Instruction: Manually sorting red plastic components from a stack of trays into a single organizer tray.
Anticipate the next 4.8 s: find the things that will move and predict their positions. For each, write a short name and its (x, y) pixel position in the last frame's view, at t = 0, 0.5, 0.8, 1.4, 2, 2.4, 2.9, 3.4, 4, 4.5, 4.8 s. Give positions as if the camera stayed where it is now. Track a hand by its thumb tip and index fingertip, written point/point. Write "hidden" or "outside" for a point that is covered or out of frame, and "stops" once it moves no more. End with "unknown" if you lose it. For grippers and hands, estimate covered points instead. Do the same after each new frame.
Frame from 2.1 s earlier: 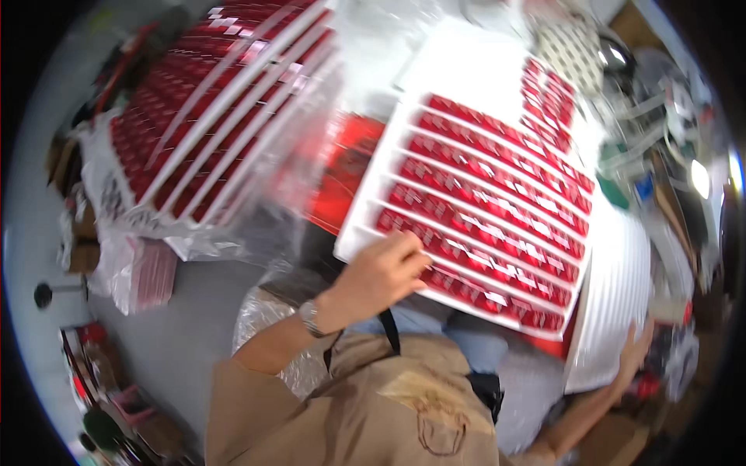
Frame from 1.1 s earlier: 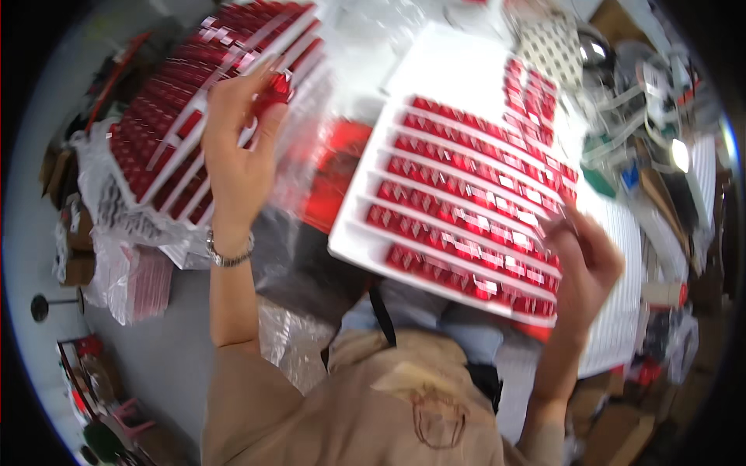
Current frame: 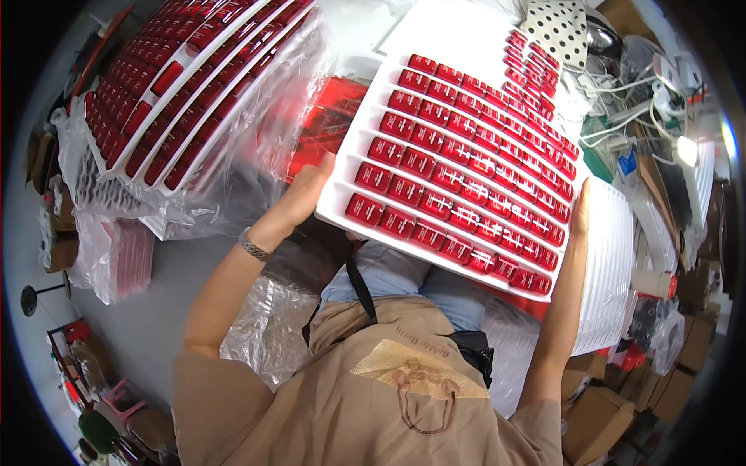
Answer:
white tray of red caps: (457, 175) (454, 179) (462, 177) (449, 199) (243, 330) (274, 323) (284, 317) (263, 321) stops
white tray of red caps: (146, 70) (146, 70) (146, 70) (146, 70) (146, 70) (146, 70) (146, 70) (146, 70) (188, 47) (188, 45) (176, 44)
left hand: (330, 151)/(348, 177) (345, 159)/(363, 162) (356, 155)/(370, 150) (278, 325)/(298, 264) (245, 414)/(247, 399) (273, 391)/(277, 381) (270, 387)/(273, 381) (160, 309)/(155, 306) (93, 104)/(102, 117) (76, 110)/(90, 104) (76, 102)/(91, 89)
right hand: (585, 179)/(559, 166) (584, 156)/(557, 149) (588, 164)/(569, 154) (590, 107)/(572, 101) (200, 259)/(205, 260) (234, 271)/(239, 277) (231, 309)/(218, 300) outside outside outside outside

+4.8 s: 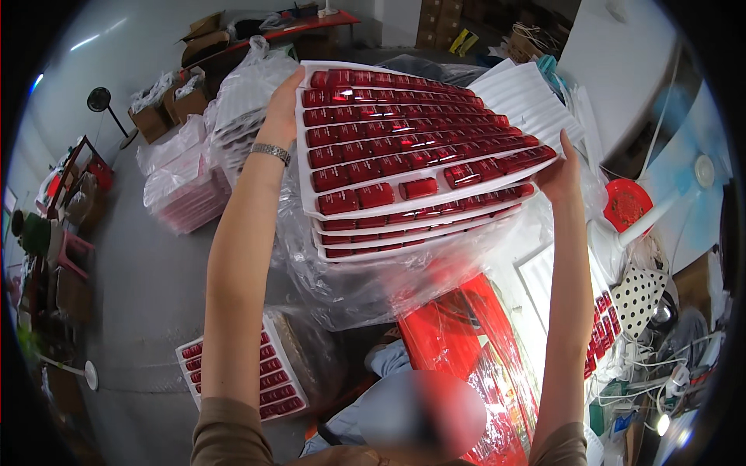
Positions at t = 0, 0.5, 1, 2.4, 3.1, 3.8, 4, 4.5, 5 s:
white tray of red caps: (408, 134) (424, 138) (525, 338) (513, 390) (508, 385) (496, 388) stops
red plastic cap: hidden hidden hidden (591, 404) (578, 354) stops
red plastic cap: hidden hidden hidden hidden hidden (528, 273) (514, 250) (558, 423) (554, 452)
left hand: (302, 71)/(318, 76) (323, 63)/(323, 61) (511, 189)/(514, 184) (577, 404)/(587, 396) (500, 308)/(496, 305) (531, 263)/(523, 271) (518, 245)/(510, 247) (547, 433)/(554, 423) (546, 462)/(548, 451)
right hand: (559, 129)/(531, 136) (549, 147)/(539, 146) (576, 422)/(577, 411) outside (515, 465)/(521, 457) outside/(511, 459) outside outside outside

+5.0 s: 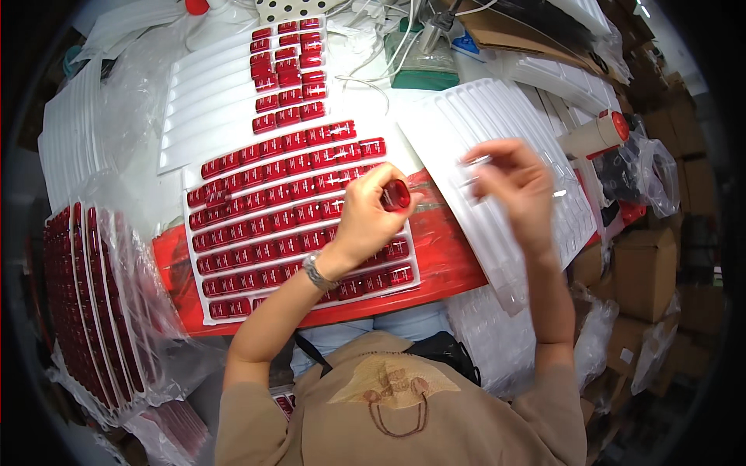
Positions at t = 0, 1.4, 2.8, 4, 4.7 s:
red plastic cap: (396, 195) (370, 180) (222, 134) (235, 128) (235, 128)
red plastic cap: (372, 148) (383, 173) (245, 127) (238, 95) (238, 95)
left hand: (419, 200)/(401, 193) (384, 188)/(376, 167) (238, 136)/(227, 116) (337, 145)/(327, 133) (419, 215)/(408, 196)
right hand: (477, 170)/(475, 150) (544, 158)/(549, 151) (437, 186)/(431, 185) (574, 203)/(583, 194) (420, 189)/(424, 186)

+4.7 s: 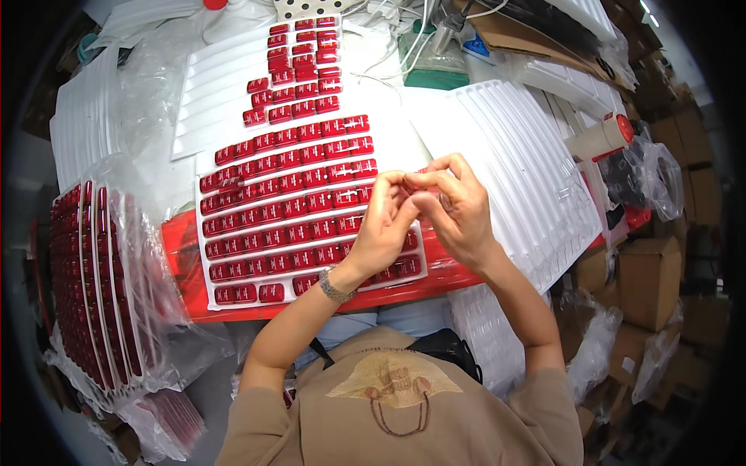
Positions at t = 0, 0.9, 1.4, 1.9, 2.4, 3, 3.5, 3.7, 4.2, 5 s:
red plastic cap: (408, 186) (361, 228) (348, 232) (335, 236) (220, 134) (236, 129) (229, 122) (237, 124) stops
red plastic cap: hidden (383, 214) (368, 217) (353, 219) (238, 119) (238, 107) (231, 108) (231, 108) (242, 106) (225, 110)
red plastic cap: hidden hidden (403, 238) (375, 210) (259, 107) (241, 90) (235, 92) stops
left hand: (430, 205)/(419, 186) (400, 233)/(393, 206) (398, 245)/(405, 230) (373, 230)/(355, 204) (254, 123)/(240, 109) (246, 141)/(229, 97) (243, 119)/(215, 107) (230, 96)/(208, 106) (247, 106)/(231, 109) (292, 230)/(313, 237)
right hand: (431, 179)/(436, 176) (528, 195)/(525, 168) (484, 210)/(492, 197) (380, 188)/(384, 173) (302, 170)/(302, 108) (364, 183)/(353, 175) (564, 203)/(555, 195) (595, 230)/(600, 227) (588, 221)/(596, 215) (333, 272)/(324, 256)

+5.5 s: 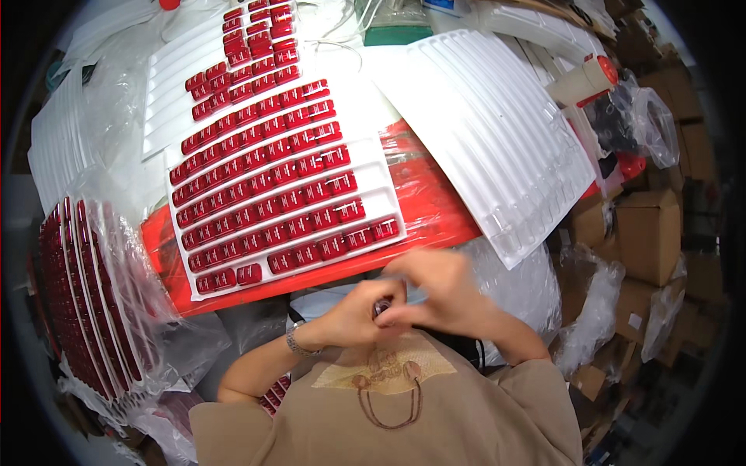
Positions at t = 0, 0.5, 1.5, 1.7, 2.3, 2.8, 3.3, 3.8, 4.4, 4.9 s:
red plastic cap: (382, 308) (389, 247) (165, 116) (180, 114) (189, 116) (189, 116) hidden hidden hidden hidden
red plastic cap: (386, 228) (395, 233) (187, 105) (196, 100) hidden hidden hidden hidden hidden hidden
red plastic cap: hidden hidden hidden hidden hidden (326, 88) (343, 103) (349, 86) stops
red plastic cap: hidden hidden hidden hidden hidden hidden hidden (339, 112) (352, 96) (352, 103)
left hand: (403, 325)/(398, 305) (386, 243)/(390, 224) (198, 114)/(191, 100) (201, 120)/(195, 89) (204, 62)/(197, 78) (313, 98)/(309, 86) (332, 112)/(331, 94) (346, 97)/(338, 81) (355, 109)/(344, 95) (344, 141)/(342, 121)
right hand: (396, 294)/(409, 262) (527, 211)/(530, 199) (331, 120)/(324, 136) (352, 141)/(348, 154) (569, 182)/(577, 181) (542, 147)/(553, 146) (351, 84)/(372, 103) (408, 57)/(402, 58) (357, 97)/(353, 80) (413, 118)/(405, 106)

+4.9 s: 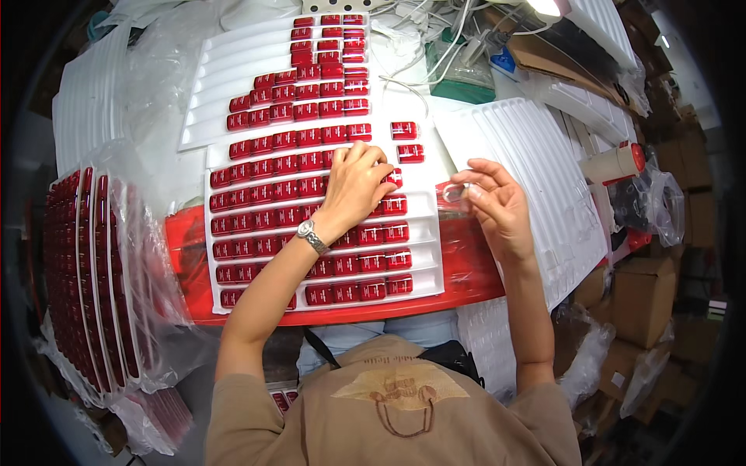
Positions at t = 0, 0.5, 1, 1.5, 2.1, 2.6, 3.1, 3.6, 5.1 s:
red plastic cap: (392, 177) (405, 175) stops
red plastic cap: (394, 205) (394, 205) (397, 204) (413, 201) stops
red plastic cap: (396, 232) (396, 232) (396, 232) (397, 231) (398, 230) (420, 226) stops
red plastic cap: (399, 259) (399, 259) (399, 259) (399, 259) (399, 259) (408, 273) (418, 287) (420, 251) (418, 249)
red plastic cap: (399, 284) (399, 284) (399, 284) (399, 284) (399, 284) (399, 284) hidden hidden (423, 274)
left hand: (392, 186)/(394, 166) (408, 182)/(406, 161) (396, 220)/(396, 199) (410, 212)/(411, 190) (397, 246)/(399, 225) (414, 237)/(416, 217) (411, 297)/(421, 274) (414, 271)/(413, 251) (413, 288)/(414, 265)
right hand: (472, 187)/(466, 173) (544, 262)/(554, 241) (480, 234)/(474, 213) (570, 217)/(580, 208) (496, 226)/(494, 216) (568, 250)/(578, 245) (446, 298)/(447, 286) (514, 288)/(530, 271) (482, 250)/(475, 249)

